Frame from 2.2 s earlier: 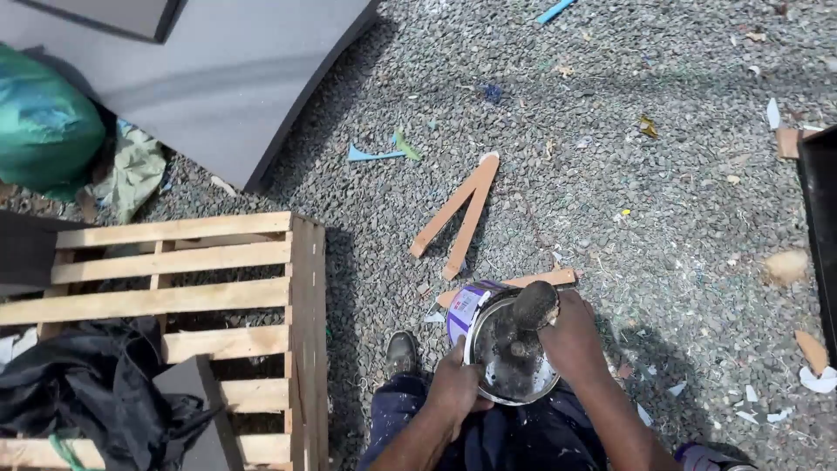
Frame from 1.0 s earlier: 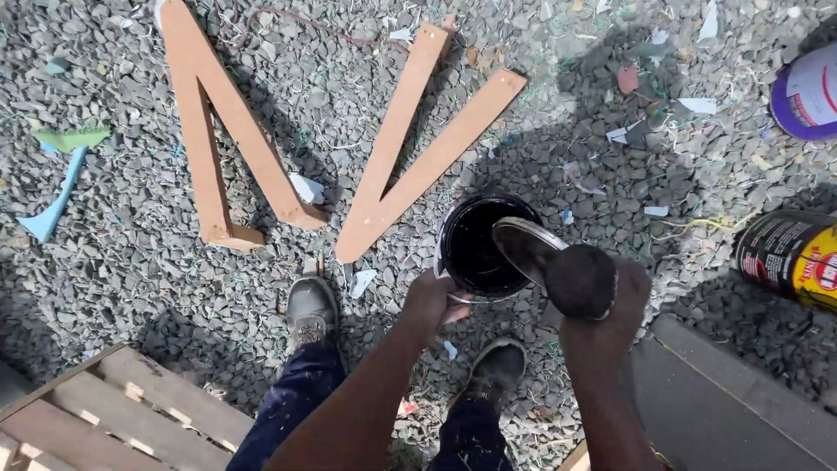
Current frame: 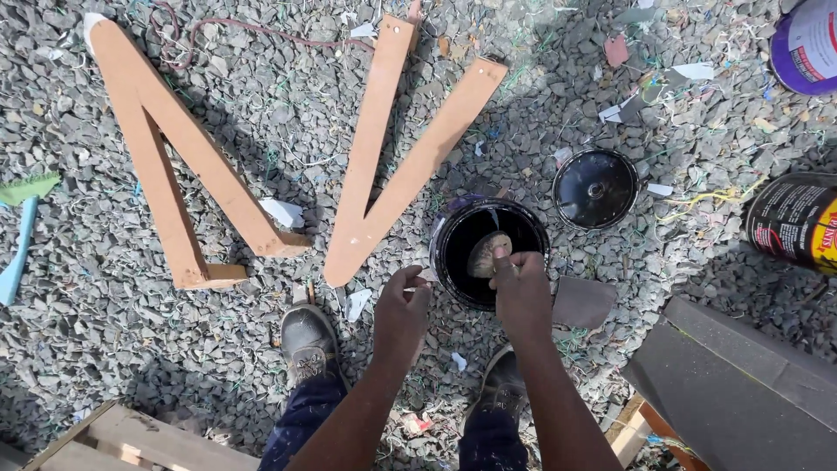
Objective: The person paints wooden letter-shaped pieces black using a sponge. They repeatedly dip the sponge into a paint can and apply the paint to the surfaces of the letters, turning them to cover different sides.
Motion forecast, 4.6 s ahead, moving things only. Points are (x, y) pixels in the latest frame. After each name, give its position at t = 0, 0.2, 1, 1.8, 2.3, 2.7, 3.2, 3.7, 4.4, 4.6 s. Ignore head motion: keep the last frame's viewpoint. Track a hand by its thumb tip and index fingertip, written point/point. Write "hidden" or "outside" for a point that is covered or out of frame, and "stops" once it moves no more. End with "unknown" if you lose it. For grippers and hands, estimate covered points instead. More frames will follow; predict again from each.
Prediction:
round paint-stained sponge: (489, 254) (475, 244) (483, 237) (471, 247) (487, 231) (425, 240) (409, 262) (394, 242) (343, 313) (321, 182)
V-shaped wooden piece: (399, 160) (399, 160) (399, 160) (404, 152) (402, 193) (363, 291) (347, 290) (363, 293) (388, 334) (388, 331)
left hand: (426, 289)/(422, 269) (407, 270)/(403, 250) (379, 245)/(366, 230) (369, 247)/(325, 216) (348, 223)/(351, 252) (328, 344)/(342, 336) (293, 402)/(324, 361) (300, 303)/(335, 301) (307, 331)/(360, 340) (312, 319)/(358, 345)
right hand: (505, 247)/(505, 261) (476, 245)/(495, 241) (484, 238)/(487, 244) (486, 245)/(497, 248) (497, 250)/(493, 237) (442, 236)/(425, 241) (430, 261)/(414, 261) (408, 241)/(396, 248) (338, 323)/(366, 293) (315, 177)/(345, 166)

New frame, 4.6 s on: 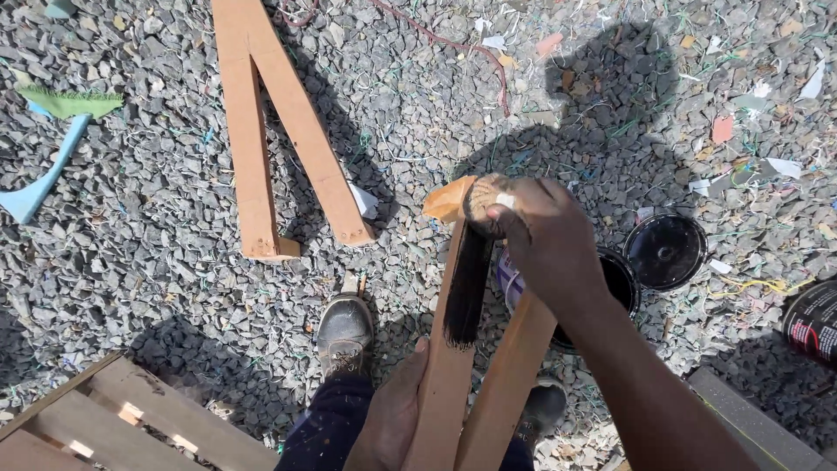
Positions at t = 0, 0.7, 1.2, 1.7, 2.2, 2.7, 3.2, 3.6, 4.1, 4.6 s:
round paint-stained sponge: (488, 205) (464, 244) (442, 339) (603, 251) (569, 280) (570, 284) (574, 305) (492, 315) (534, 209) (539, 212)
V-shaped wooden piece: (476, 360) (485, 344) (484, 318) (443, 302) (478, 317) (476, 329) (475, 325) (479, 333) stops
left hand: (424, 337)/(461, 372) (418, 329)/(465, 342) (415, 323)/(452, 326) (408, 305)/(444, 318) (460, 326)/(458, 314) (457, 338)/(476, 337) (457, 342)/(473, 325) (465, 341)/(492, 347) (466, 345)/(477, 330) (467, 336)/(487, 372)
right hand: (497, 204)/(508, 193) (475, 264)/(470, 237) (451, 365)/(446, 347) (627, 257)/(626, 261) (575, 281)/(570, 295) (573, 283)/(567, 284) (585, 304)/(597, 311) (500, 333)/(499, 301) (554, 218)/(550, 198) (539, 221)/(545, 200)

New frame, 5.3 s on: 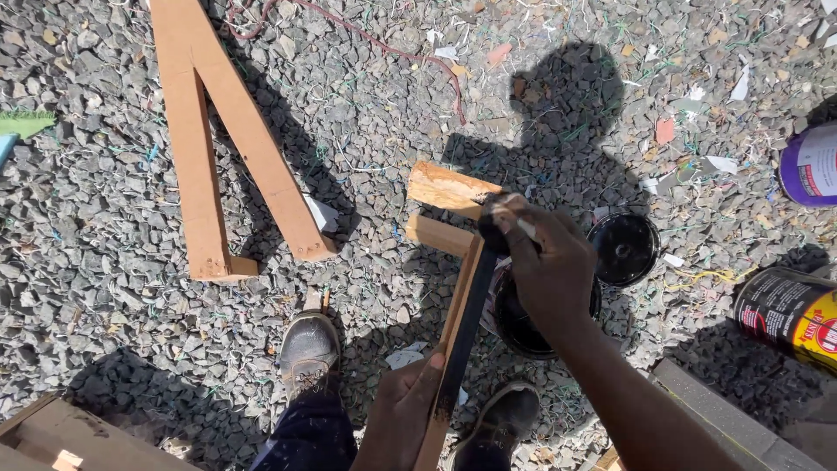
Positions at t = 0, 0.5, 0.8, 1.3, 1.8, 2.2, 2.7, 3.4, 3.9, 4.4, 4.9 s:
round paint-stained sponge: (501, 221) (501, 187) (466, 276) (451, 310) (464, 247) (471, 180) (478, 139) (468, 305) (457, 317) (542, 292) (535, 289)
V-shaped wooden piece: (458, 343) (456, 346) (440, 331) (441, 329) (451, 342) (454, 342) (438, 334) (439, 358) (426, 367) (442, 332) (446, 344)
left hand: (442, 353)/(422, 402) (442, 351)/(470, 395) (422, 348)/(445, 399) (423, 345)/(443, 396) (418, 352)/(472, 332) (416, 362)/(463, 334) (419, 343)/(437, 404) (445, 350)/(448, 333) (434, 360)/(439, 334) (429, 338)/(443, 310) (487, 374)/(437, 320)
right hand: (507, 222)/(513, 210) (506, 184)/(507, 182) (467, 304)/(458, 285) (465, 324)/(446, 306) (472, 260)/(480, 246) (471, 184)/(485, 148) (483, 140)/(486, 113) (468, 307)/(462, 292) (457, 325)/(459, 333) (547, 295)/(544, 285) (532, 282)/(529, 299)

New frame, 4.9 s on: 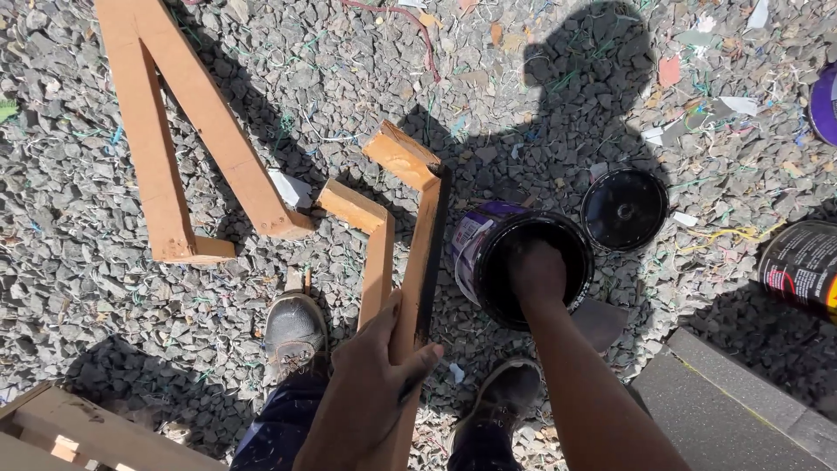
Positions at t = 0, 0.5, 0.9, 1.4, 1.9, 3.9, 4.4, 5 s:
round paint-stained sponge: (523, 258) (500, 274) (503, 274) (516, 288) (471, 270) (273, 190) (293, 102) (264, 157)
V-shaped wooden piece: (403, 314) (408, 297) (408, 302) (394, 287) (422, 310) hidden hidden (295, 286)
left hand: (443, 344)/(396, 290) (427, 358)/(399, 277) (426, 373)/(383, 308) (332, 327)/(395, 325) (390, 361)/(422, 425) unknown
right hand: (519, 249)/(518, 268) (516, 255)/(506, 261) (526, 262)/(524, 271) (531, 277)/(559, 298) (477, 282)/(485, 252) (269, 187)/(284, 190) (291, 99)/(307, 93) (265, 152)/(262, 140)

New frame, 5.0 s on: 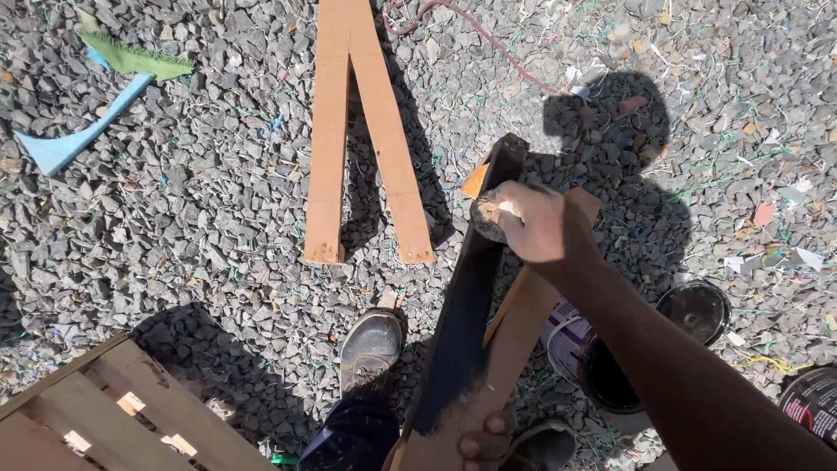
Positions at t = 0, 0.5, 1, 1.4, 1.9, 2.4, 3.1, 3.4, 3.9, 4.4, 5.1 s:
round paint-stained sponge: (492, 215) (542, 392) (686, 228) (658, 390) (606, 324) (605, 345) (628, 363) (589, 314) (562, 312) (525, 311) (430, 210)
V-shaped wooden piece: (487, 334) (575, 317) (575, 347) (562, 336) (530, 342) (531, 346) (520, 338) (519, 334) (482, 308) (425, 229) (353, 167)
left hand: (466, 377)/(500, 407) (528, 373)/(536, 384) (552, 368)/(537, 418) (553, 369)/(545, 405) (534, 374)/(506, 378) (547, 389)/(530, 398) (529, 369)/(517, 363) (537, 375)/(515, 378) (482, 337)/(469, 347) (391, 284)/(355, 322) (350, 246)/(280, 219)
right hand: (501, 214)/(490, 198) (543, 415)/(526, 377) (692, 224)/(684, 229) (677, 392)/(660, 386) (608, 323)/(598, 331) (623, 337)/(620, 342) (644, 354)/(637, 359) (619, 325)/(597, 296) (584, 311)/(564, 297) (554, 285)/(527, 279) (449, 195)/(444, 197)

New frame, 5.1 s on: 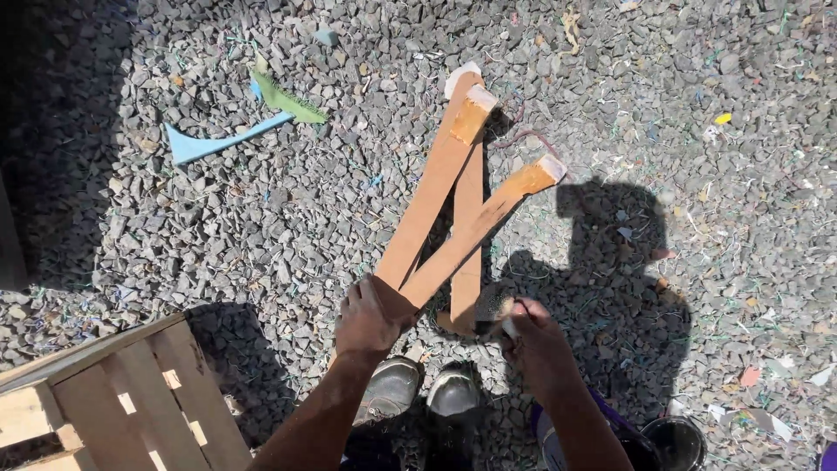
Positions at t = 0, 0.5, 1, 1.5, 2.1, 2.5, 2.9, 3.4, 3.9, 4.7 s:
purple can of black paint: (575, 432) (575, 432) (575, 432) (575, 432) (575, 432) (575, 432) (575, 432) (597, 441) (601, 332) (587, 295)
round paint-stained sponge: (497, 314) (510, 205) (508, 202) (509, 198) (467, 239) (486, 218) (524, 329) outside (697, 371) (567, 274)
V-shaped wooden piece: (429, 249) (438, 230) (439, 235) (437, 236) (431, 246) (422, 246) (433, 245) (425, 247) stops
left hand: (418, 319)/(365, 278) (441, 306)/(389, 240) (443, 303)/(391, 238) (443, 305)/(394, 240) (421, 322)/(394, 239) (392, 275)/(395, 244) (471, 270)/(467, 269) outside/(587, 434) (616, 340)/(587, 335) (521, 353)/(540, 309)
right hand: (518, 309)/(510, 306) (513, 217)/(519, 202) (514, 206)/(512, 190) (511, 197)/(510, 188) (468, 244)/(467, 229) (480, 227)/(485, 211) (534, 329)/(534, 319) outside (654, 389)/(688, 374) (568, 273)/(573, 277)

